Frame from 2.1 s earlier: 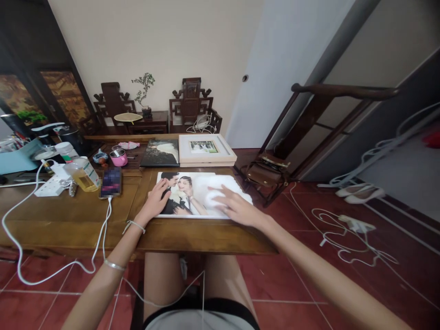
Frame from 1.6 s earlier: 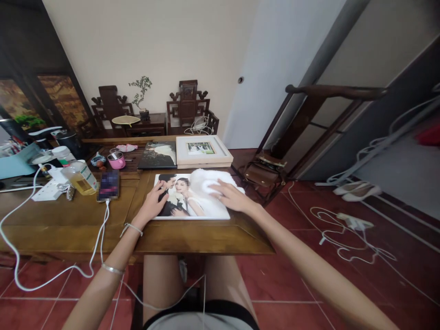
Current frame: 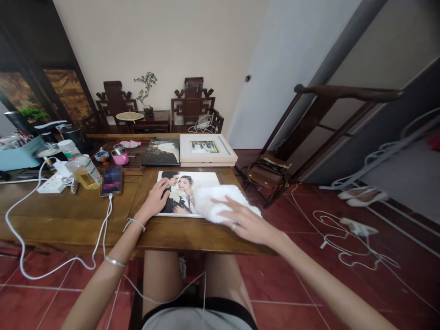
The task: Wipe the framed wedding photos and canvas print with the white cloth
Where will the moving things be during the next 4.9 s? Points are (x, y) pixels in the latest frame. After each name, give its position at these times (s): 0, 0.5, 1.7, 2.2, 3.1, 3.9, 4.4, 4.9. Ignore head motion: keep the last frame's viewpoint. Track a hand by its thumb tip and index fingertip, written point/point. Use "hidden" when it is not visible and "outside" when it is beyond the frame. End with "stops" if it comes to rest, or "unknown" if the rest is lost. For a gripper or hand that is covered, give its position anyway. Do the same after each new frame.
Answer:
white cloth: (224, 204) (215, 175) (222, 201) (211, 175) (209, 174) (200, 171) (201, 208) (192, 183)
right hand: (223, 221)/(213, 221) (210, 181)/(203, 178) (220, 219)/(210, 219) (207, 181)/(199, 178) (202, 180)/(195, 176) (192, 180)/(184, 176) (200, 228)/(188, 227) (187, 198)/(176, 194)

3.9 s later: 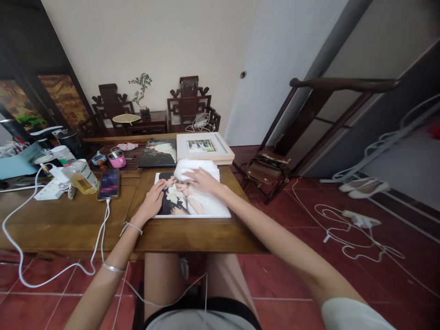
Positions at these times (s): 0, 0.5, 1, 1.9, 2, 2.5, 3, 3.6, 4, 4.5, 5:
white cloth: (197, 171) (198, 208) (189, 183) (180, 203) (187, 209) (180, 174) (210, 174) (194, 184) (192, 189) (203, 176) (204, 210)
left hand: (163, 192)/(169, 183) (164, 191)/(168, 182) (164, 192)/(168, 182) (156, 181)/(161, 176) (160, 183)/(164, 179) (168, 193)/(171, 184) stops
right hand: (189, 180)/(181, 177) (198, 229)/(186, 228) (184, 199)/(173, 195) (181, 225)/(167, 226) (193, 231)/(179, 231) (171, 176)/(166, 176) (202, 179)/(196, 177) (189, 194)/(180, 192) (187, 204)/(177, 203) (198, 183)/(190, 181) (204, 230)/(196, 233)

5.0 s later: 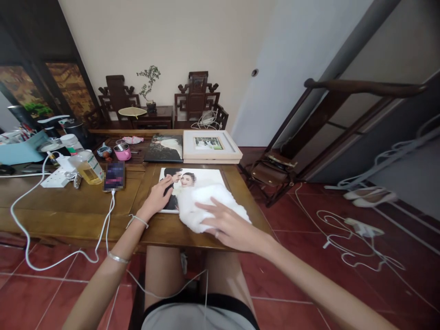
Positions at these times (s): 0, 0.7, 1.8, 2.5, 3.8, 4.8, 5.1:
white cloth: (210, 207) (228, 196) (233, 212) (225, 200) (206, 176) (200, 169) (201, 201)
right hand: (209, 226)/(200, 229) (226, 210)/(216, 209) (234, 232)/(225, 230) (223, 217)/(215, 217) (198, 185)/(189, 184) (192, 178)/(184, 177) (199, 219)/(189, 218)

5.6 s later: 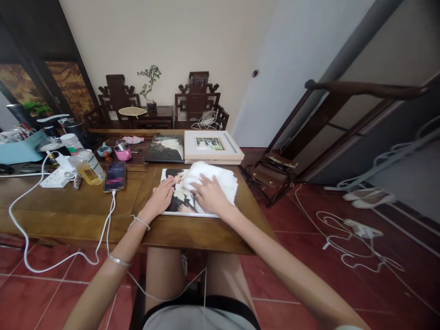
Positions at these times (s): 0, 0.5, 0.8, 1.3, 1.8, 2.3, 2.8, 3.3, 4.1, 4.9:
white cloth: (210, 182) (208, 209) (224, 186) (185, 169) (227, 188) (221, 184) (225, 191) (217, 174) (209, 185) (209, 200)
right hand: (197, 192)/(190, 185) (209, 231)/(199, 232) (217, 194)/(208, 190) (177, 174)/(171, 173) (223, 201)/(214, 199) (219, 193)/(211, 190) (219, 203)/(209, 200) (210, 181)/(204, 179) (204, 196)/(194, 195) (205, 215)/(195, 214)

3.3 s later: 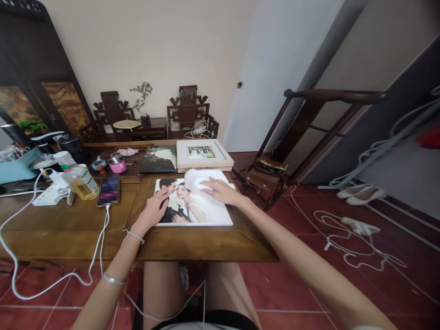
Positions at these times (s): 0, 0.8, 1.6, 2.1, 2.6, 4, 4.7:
white cloth: (208, 182) (202, 194) (201, 209) (195, 189) (195, 194) (181, 207) (178, 181)
left hand: (168, 200)/(173, 193) (169, 200)/(173, 193) (168, 201)/(174, 190) (169, 201)/(173, 191) (168, 201)/(173, 191) (159, 191)/(164, 184) (169, 202)/(173, 193)
right hand: (203, 190)/(197, 189) (197, 206)/(188, 205) (198, 225)/(189, 225) (187, 202)/(179, 201) (190, 206)/(182, 205) (179, 227)/(169, 230) (167, 185)/(162, 187)

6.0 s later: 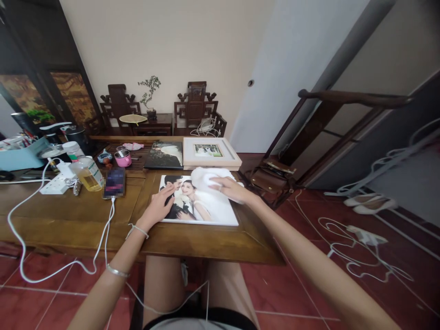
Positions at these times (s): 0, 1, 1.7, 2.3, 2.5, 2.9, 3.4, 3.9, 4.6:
white cloth: (214, 181) (215, 186) (222, 216) (208, 175) (210, 191) (207, 209) (199, 182) (203, 205) (205, 203)
right hand: (210, 186)/(204, 185) (211, 195)/(203, 192) (222, 239)/(214, 241) (201, 179)/(195, 178) (204, 204)/(195, 205) (203, 225)/(191, 224) (191, 192)/(183, 191) (197, 219)/(187, 217) (200, 216)/(189, 215)

